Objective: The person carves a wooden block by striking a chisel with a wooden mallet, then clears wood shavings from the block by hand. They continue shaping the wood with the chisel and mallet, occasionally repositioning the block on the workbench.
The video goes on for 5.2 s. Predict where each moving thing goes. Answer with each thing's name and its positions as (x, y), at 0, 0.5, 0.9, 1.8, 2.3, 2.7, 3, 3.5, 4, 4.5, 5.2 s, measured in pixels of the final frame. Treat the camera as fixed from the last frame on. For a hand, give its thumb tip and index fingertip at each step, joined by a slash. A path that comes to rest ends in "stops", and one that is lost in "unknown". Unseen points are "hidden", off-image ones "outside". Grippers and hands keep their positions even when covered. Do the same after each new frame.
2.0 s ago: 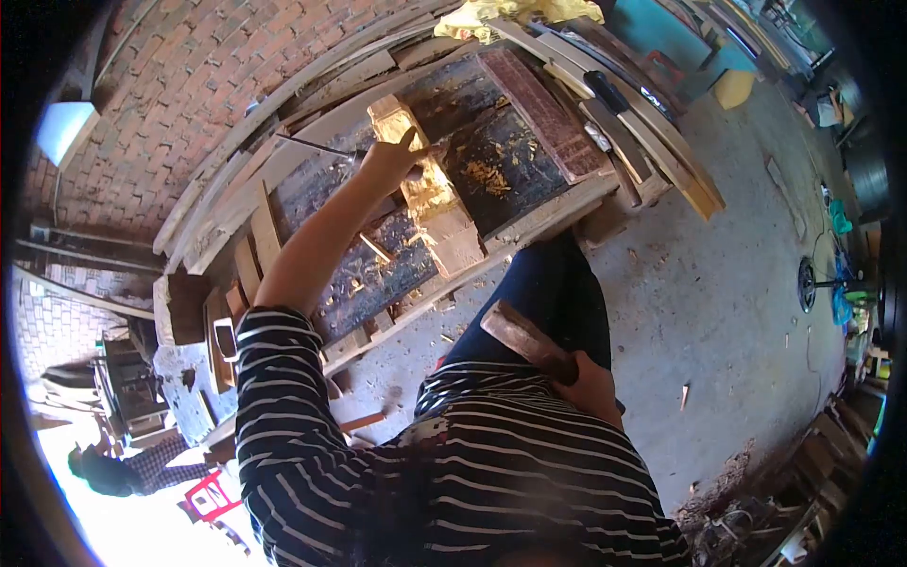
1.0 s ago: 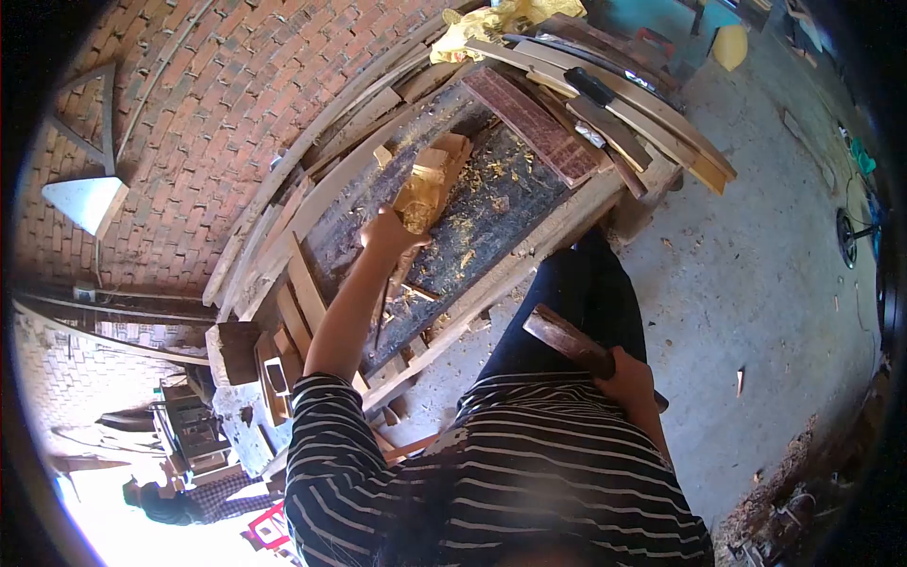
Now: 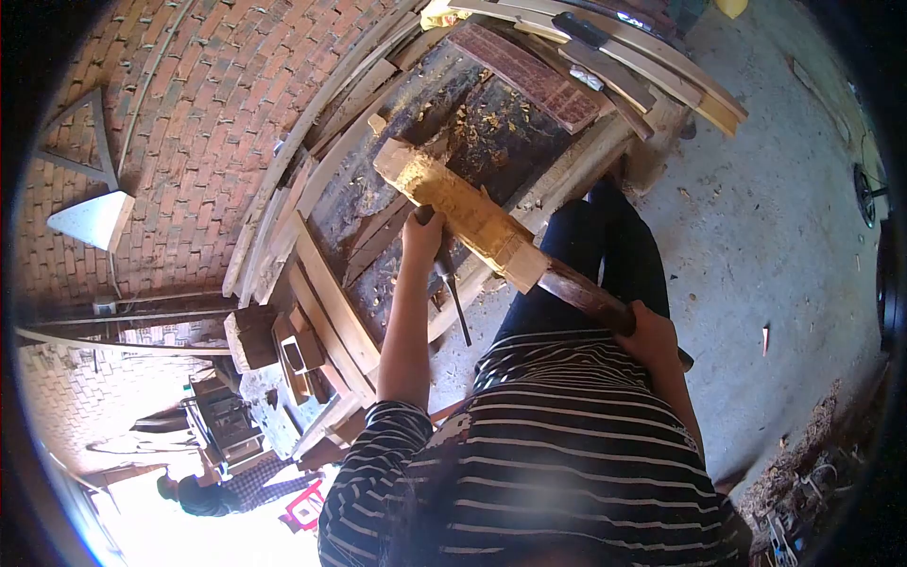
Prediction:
carved yellow wooden block: (461, 213) (444, 189) (416, 177) stops
wooden-handled chisel: (445, 272) (424, 248) (422, 210) (426, 192) (425, 199) (422, 197) (420, 197) (418, 196) (419, 197) (410, 188) (409, 202)
brown wooden mallet: (595, 302) (597, 304) (592, 288) (626, 295) (588, 308) (582, 348) (587, 333) (575, 349) (577, 345) (487, 236) (575, 288)
left hand: (440, 214)/(439, 216) (422, 188)/(410, 191) (471, 204)/(465, 198) (469, 203)/(457, 189) (467, 214)/(457, 198) (465, 209)/(453, 195) (462, 207)/(449, 194) (461, 211)/(449, 195) (463, 210)/(449, 194) (460, 201)/(452, 186) (454, 216)/(439, 199)
right hand: (617, 338)/(635, 314) (617, 336)/(632, 312) (611, 324)/(627, 300) (577, 306)/(590, 274) (539, 293)/(541, 268) (524, 308)/(529, 279) (531, 314)/(533, 279) (520, 320)/(521, 285) (522, 319)/(524, 282) (508, 260)/(516, 248) (523, 299)/(526, 292)

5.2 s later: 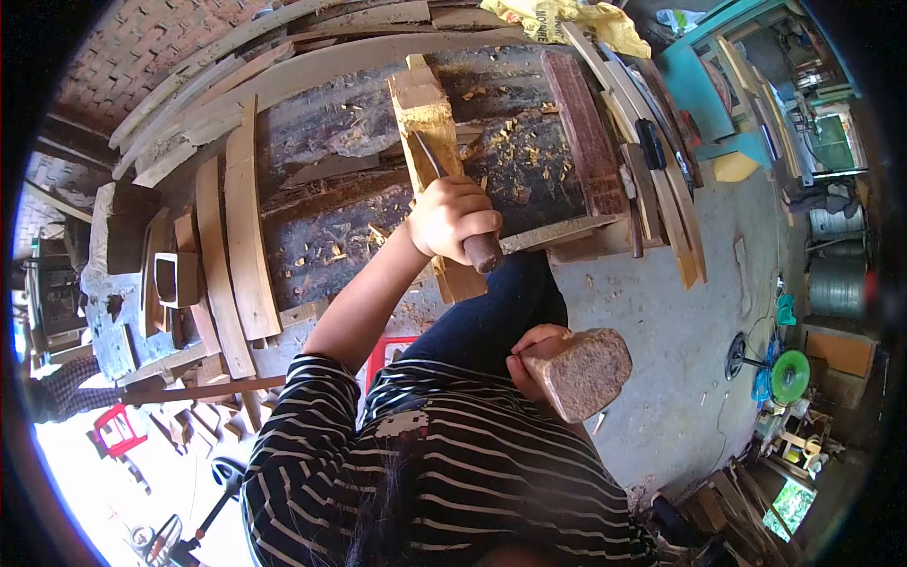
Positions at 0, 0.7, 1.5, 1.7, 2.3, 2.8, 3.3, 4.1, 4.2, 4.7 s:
carved yellow wooden block: (432, 156) (432, 156) (432, 156) (432, 156) (432, 156) (432, 156) (432, 156) (432, 156) (432, 156) (452, 175)
wooden-handled chisel: (451, 197) (445, 201) (443, 194) (434, 183) (433, 180) (484, 162) (457, 198) (471, 210) (453, 197) (424, 99)
brown wooden mallet: (571, 371) (480, 338) (482, 370) (478, 266) (454, 261) (516, 311) (484, 307) stops
left hand: (490, 244)/(496, 222) (479, 251)/(486, 232) (481, 240)/(480, 225) (465, 240)/(474, 218) (474, 236)/(474, 217) (540, 198)/(526, 172) (485, 256)/(496, 232) (504, 260)/(506, 244) (505, 217)/(499, 201) (449, 114)/(417, 103)
right hand: (509, 356)/(521, 353) (487, 329)/(508, 317) (490, 327)/(509, 313) (493, 299)/(514, 289) (477, 303)/(496, 290) (503, 357)/(521, 338) (488, 353)/(507, 340) stops

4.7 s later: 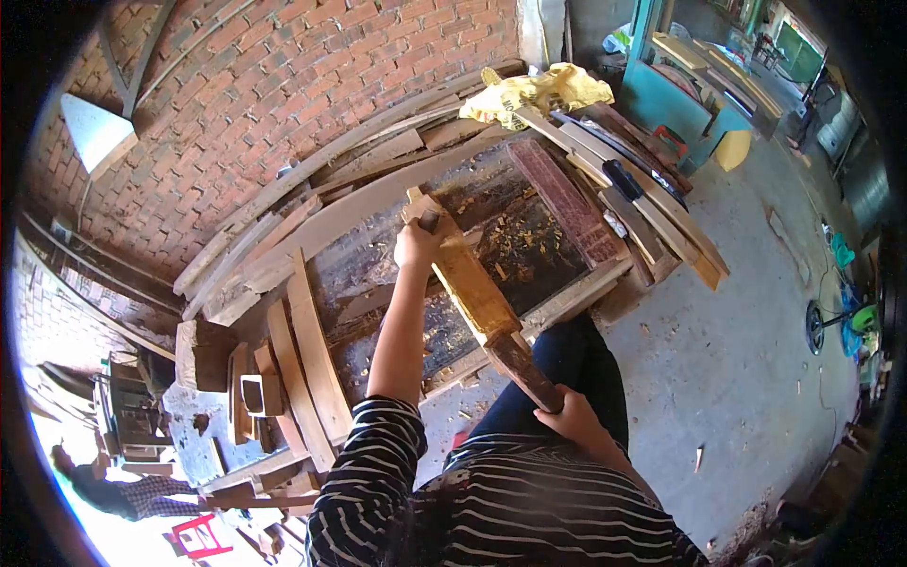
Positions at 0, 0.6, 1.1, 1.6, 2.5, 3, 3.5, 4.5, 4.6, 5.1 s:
wooden-handled chisel: (425, 224) (416, 230) (418, 232) (413, 244) (410, 255) (409, 255) (388, 267) (504, 377) (503, 378) (508, 384)
brown wooden mallet: (526, 373) (524, 372) (522, 372) (521, 373) (709, 453) (745, 467) (743, 460) (654, 413) (661, 410) (664, 445)
left hand: (447, 230)/(422, 228) (438, 238)/(414, 236) (433, 237)/(417, 235) (428, 242)/(418, 238) (425, 243)/(420, 244) (426, 242)/(419, 245) (407, 259)/(400, 262) (554, 403)/(541, 406) (554, 406)/(542, 409) (556, 417)/(550, 416)
right hand: (538, 413)/(550, 398) (539, 411)/(549, 396) (538, 410)/(551, 395) (539, 411)/(550, 398) (644, 433)/(650, 421) (713, 523)/(756, 500) (709, 530)/(751, 513) (594, 438)/(606, 418) (592, 432)/(608, 410) (592, 444)/(601, 421)

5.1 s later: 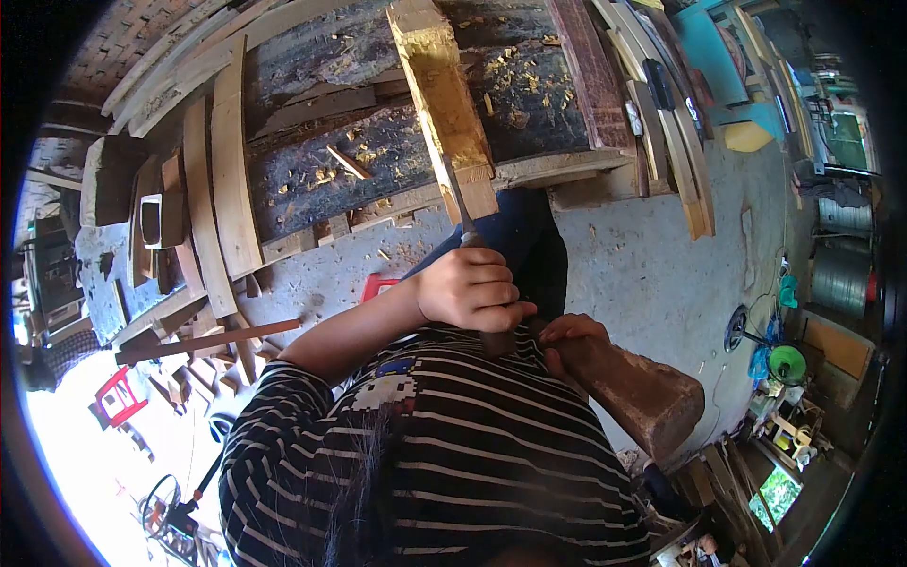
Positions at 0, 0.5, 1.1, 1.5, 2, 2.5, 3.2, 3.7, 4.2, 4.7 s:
carved yellow wooden block: (444, 103) (444, 103) (444, 103) (444, 103) (444, 103) (444, 103) (444, 103) (444, 103) (444, 103) (426, 117)
wooden-handled chisel: (473, 245) (477, 250) (477, 258) (483, 255) (453, 204) (463, 256) (451, 257) (452, 257) (422, 195) (386, 137)
brown wooden mallet: (628, 387) (643, 429) (594, 413) (554, 379) (510, 318) (612, 377) (519, 408) (511, 313) (496, 350) (599, 350)
left hand: (522, 308)/(519, 306) (536, 311)/(530, 307) (525, 311)/(524, 308) (526, 298)/(527, 297) (484, 256)/(496, 247) (504, 317)/(513, 308) (495, 307)/(497, 307) (493, 304)/(492, 302) (459, 239)/(454, 231) (421, 144)/(389, 135)
right hand: (547, 351)/(569, 330) (560, 364)/(591, 347) (541, 340)/(543, 345) (515, 360)/(535, 356) (491, 340)/(515, 324) (536, 359)/(552, 348) (498, 370)/(527, 350) (504, 347)/(515, 342) (490, 350)/(507, 339) (520, 361)/(538, 353)

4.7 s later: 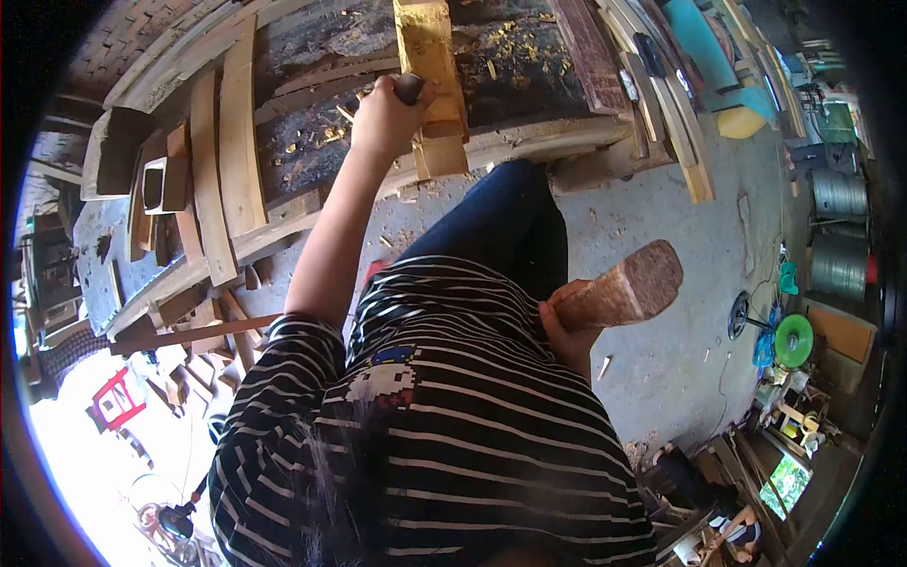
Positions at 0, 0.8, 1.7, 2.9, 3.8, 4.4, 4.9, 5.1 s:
carved yellow wooden block: (434, 77) (455, 54) stops
wooden-handled chisel: (397, 91) (503, 148) (520, 160) (491, 154) (469, 150) (470, 143) stops
brown wooden mallet: (619, 291) (649, 335) (615, 360) (618, 338) (572, 256) (582, 252) stops
left hand: (431, 95)/(399, 90) (563, 175)/(571, 158) (556, 211)/(567, 201) (525, 220)/(540, 202) (507, 213)/(520, 200) (508, 219)/(522, 190) (507, 207)/(514, 185) (512, 203)/(522, 184)
right hand: (538, 310)/(557, 298) (558, 302)/(584, 292) (538, 299)/(551, 288) (544, 294)/(566, 281) (524, 277)/(544, 265) (522, 282)/(550, 270) stops

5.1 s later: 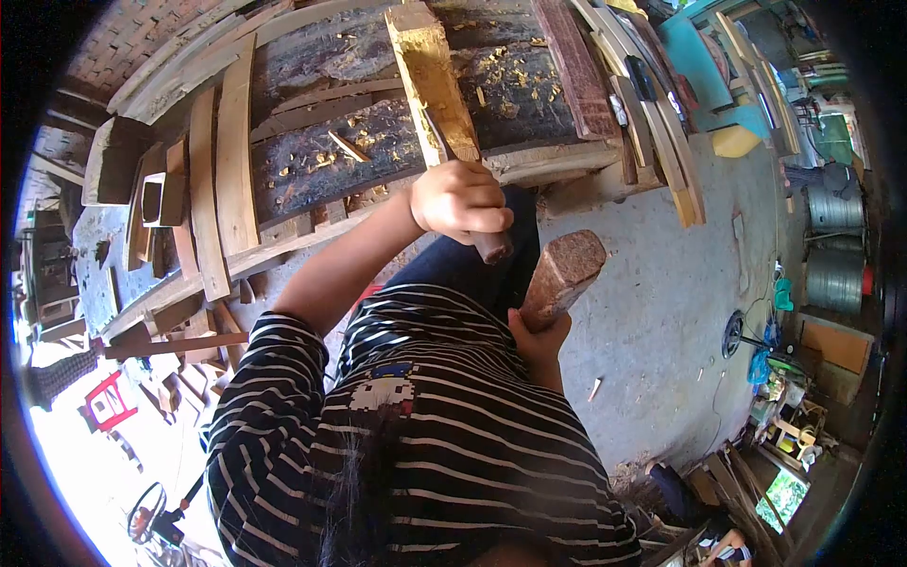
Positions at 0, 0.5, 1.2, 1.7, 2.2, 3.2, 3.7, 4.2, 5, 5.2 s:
wooden-handled chisel: (455, 173) (466, 172) (446, 177) (458, 178) (457, 178) (459, 184) (461, 174) (461, 165) (449, 143) (443, 135)
brown wooden mallet: (560, 278) (562, 287) (574, 365) (579, 364) (524, 315) (584, 294) (588, 369) (553, 361) (587, 379) (577, 378)
left hand: (492, 235)/(501, 217) (508, 206)/(499, 200) (490, 232)/(501, 213) (498, 237)/(508, 220) (496, 239)/(504, 221) (493, 254)/(503, 237) (495, 238)/(507, 222) (500, 228)/(503, 208) (494, 193)/(498, 169) (490, 189)/(488, 164)
right hand: (506, 315)/(538, 300) (512, 320)/(532, 306) (507, 328)/(528, 319) (514, 335)/(531, 323) (492, 306)/(511, 294) (520, 311)/(539, 304) (515, 304)/(526, 305) (501, 314)/(520, 310) (516, 318)/(541, 302) (514, 310)/(537, 300)

